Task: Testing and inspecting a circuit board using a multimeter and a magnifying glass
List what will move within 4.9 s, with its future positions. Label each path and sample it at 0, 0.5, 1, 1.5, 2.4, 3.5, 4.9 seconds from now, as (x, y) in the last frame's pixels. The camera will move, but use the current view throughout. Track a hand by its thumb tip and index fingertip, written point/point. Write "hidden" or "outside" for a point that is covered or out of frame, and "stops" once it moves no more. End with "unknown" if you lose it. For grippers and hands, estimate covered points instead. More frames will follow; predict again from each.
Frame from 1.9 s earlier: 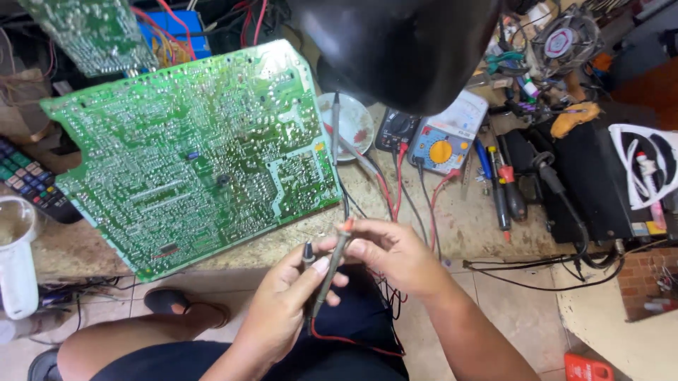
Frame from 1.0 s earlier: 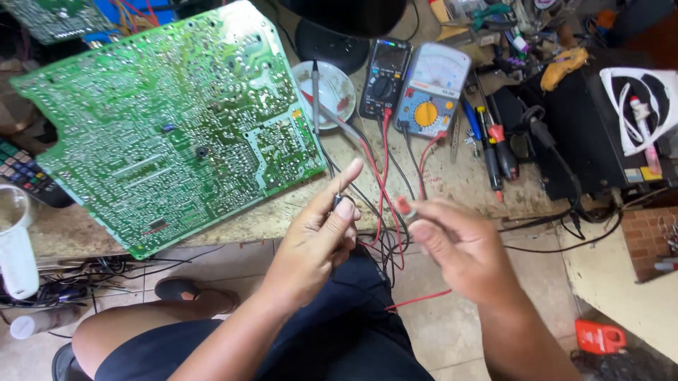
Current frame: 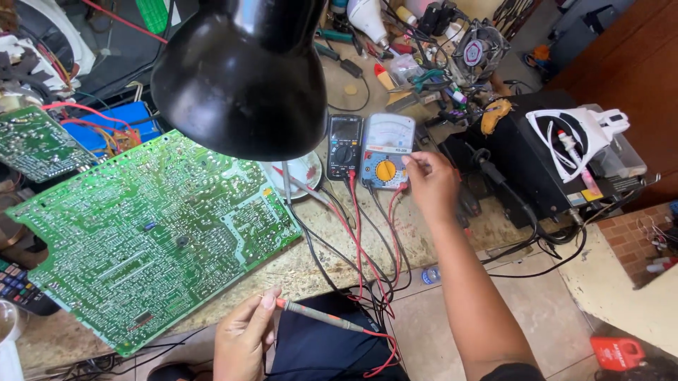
grey test probe with red tip and red lead: (318, 315) (321, 317) (324, 317) (326, 319) (310, 319) (309, 179) (554, 374)
grey test probe with black tip and black lead: hidden hidden hidden hidden (265, 349) (86, 304) (439, 296)
left hand: (271, 298)/(281, 291) (275, 298)/(284, 291) (278, 296)/(287, 287) (279, 297)/(289, 290) (257, 295)/(273, 284) (123, 265)/(116, 256) (362, 271)/(375, 258)
right hand: (407, 160)/(409, 159) (402, 160)/(408, 162) (405, 162)/(407, 161) (404, 161)/(407, 160) (301, 341)/(283, 301) (288, 176)/(277, 170) (512, 347)/(481, 308)

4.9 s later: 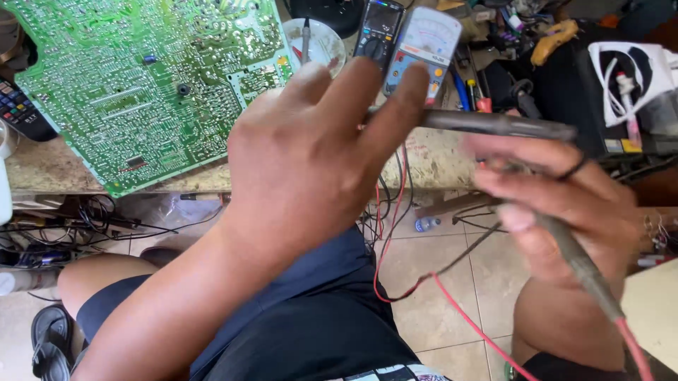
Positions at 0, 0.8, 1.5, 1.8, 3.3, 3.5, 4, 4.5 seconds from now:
grey test probe with red tip and red lead: (567, 246) outside outside outside hidden (449, 139) (443, 28) (445, 40)
grey test probe with black tip and black lead: (471, 123) (579, 113) hidden (78, 213) (150, 196) (151, 174) (160, 149) (349, 200)
left hand: (386, 85)/(406, 65) (506, 128)/(473, 112) unknown
right hand: (527, 217)/(502, 179) outside unknown

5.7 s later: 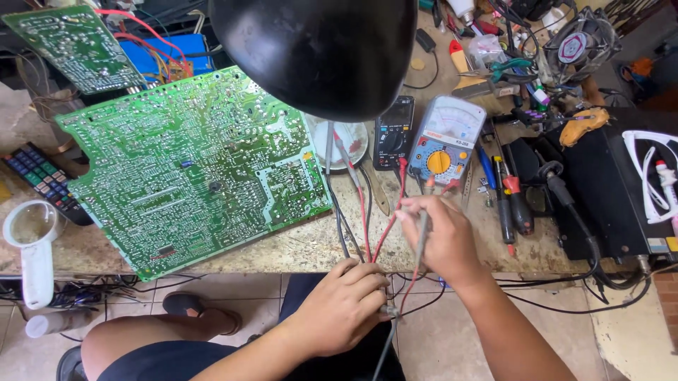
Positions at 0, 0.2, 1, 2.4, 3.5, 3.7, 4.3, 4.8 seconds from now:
grey test probe with red tip and red lead: (424, 228) (387, 210) (357, 160) (334, 170) (333, 186) stops
grey test probe with black tip and black lead: (388, 307) (328, 302) (387, 293) (199, 240) (214, 220) (223, 217) stops
spare pair of grey probes of the digital multimeter: (336, 149) (336, 149) (334, 139) (309, 90) stops
left hand: (388, 316)/(377, 302) (350, 300)/(348, 287) (393, 312)/(377, 304) (223, 214)/(220, 203) (239, 202)/(233, 192) (246, 200)/(240, 190) stops
right hand: (398, 217)/(410, 211) (354, 213)/(373, 201) (325, 168)/(353, 152) (307, 166)/(309, 148) (298, 182)/(300, 177) (302, 176)/(304, 168) stops

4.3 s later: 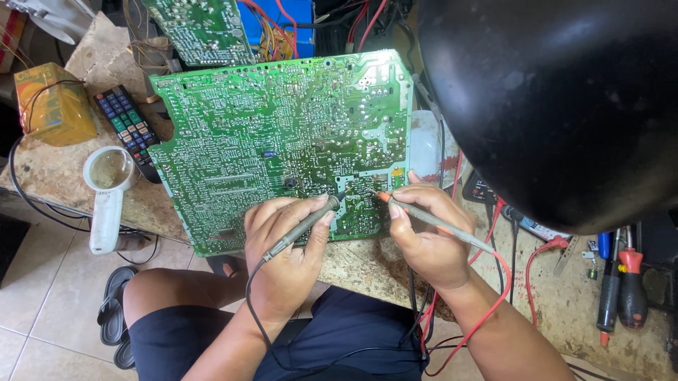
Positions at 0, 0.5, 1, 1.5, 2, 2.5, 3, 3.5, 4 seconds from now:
grey test probe with red tip and red lead: (434, 221) (434, 220) (431, 220) (430, 219) (457, 252) (434, 247) (421, 231) (411, 235) (411, 235)
grey test probe with black tip and black lead: (302, 226) (302, 227) (303, 227) (302, 228) (300, 229) (296, 227) (302, 224) (301, 212) (307, 207)
left hand: (327, 215)/(325, 200) (327, 214)/(325, 200) (327, 214)/(326, 202) (326, 214)/(325, 203) (327, 212)/(329, 202) (327, 206)/(326, 200) (330, 209)/(329, 199) (329, 202)/(330, 190) (338, 197)/(332, 189)
right hand: (394, 203)/(397, 198) (395, 204)/(398, 197) (393, 203)/(396, 197) (390, 203)/(395, 197) (386, 205)/(388, 182) (397, 201)/(397, 172) (386, 207)/(389, 201) (376, 212)/(382, 208) (375, 211)/(378, 209)

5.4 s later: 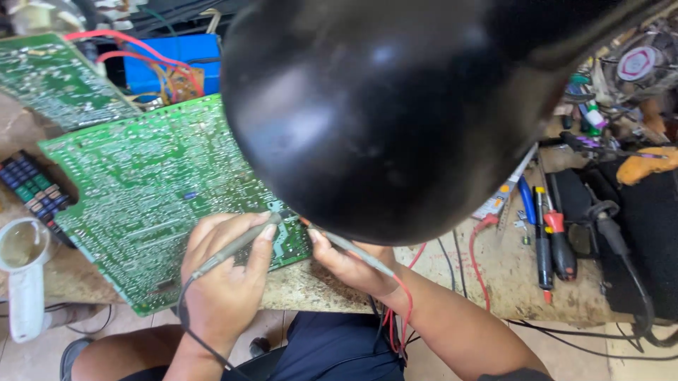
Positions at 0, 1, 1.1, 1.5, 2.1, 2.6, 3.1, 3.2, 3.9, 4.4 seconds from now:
grey test probe with black tip and black lead: (235, 244) (240, 245) (240, 245) (221, 254) (224, 253) (224, 252) (226, 250) (226, 250) (222, 246) (224, 243)
left hand: (267, 227)/(266, 217) (268, 230)/(267, 220) (267, 230)/(265, 221) (255, 231)/(250, 227) (254, 232)/(249, 227) (253, 232)/(250, 225) (253, 232)/(250, 225) (252, 232)/(249, 226) (255, 228)/(253, 219) (254, 227)/(252, 219)
right hand: (313, 234)/(314, 224) (312, 234)/(315, 221) (310, 230)/(314, 225) (320, 227)/(322, 220) (318, 225)/(322, 218) (318, 225)/(320, 218) (318, 223)/(320, 218) (317, 224)/(319, 219) (322, 225)/(316, 208) (318, 227)/(320, 224)

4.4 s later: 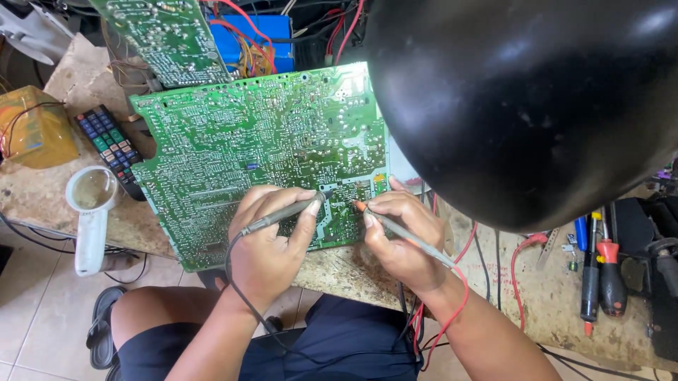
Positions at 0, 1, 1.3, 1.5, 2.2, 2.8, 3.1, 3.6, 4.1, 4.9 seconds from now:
grey test probe with red tip and red lead: (406, 234) (397, 233) (397, 229) (397, 229) (431, 221) (428, 225) (430, 225) (432, 221) (430, 221) (426, 225)
grey test probe with black tip and black lead: (282, 214) (282, 210) (284, 209) (283, 209) (276, 216) (276, 225) (277, 225) (282, 218) (281, 220) (295, 220)
left hand: (311, 203)/(310, 195) (313, 200)/(311, 195) (316, 200)/(315, 193) (315, 200)/(315, 193) (310, 205)/(306, 198) (309, 217)/(309, 215) (309, 218)/(309, 215) (312, 208)/(311, 202) (314, 209)/(311, 202) (324, 209)/(321, 200)
right hand: (369, 214)/(371, 211) (362, 215)/(365, 208) (365, 217)/(363, 201) (363, 217)/(358, 197) (392, 204)/(394, 201) (384, 209)/(389, 206) (386, 208)/(391, 206) (391, 203)/(396, 201) (389, 203)/(394, 202) (384, 205)/(391, 205)

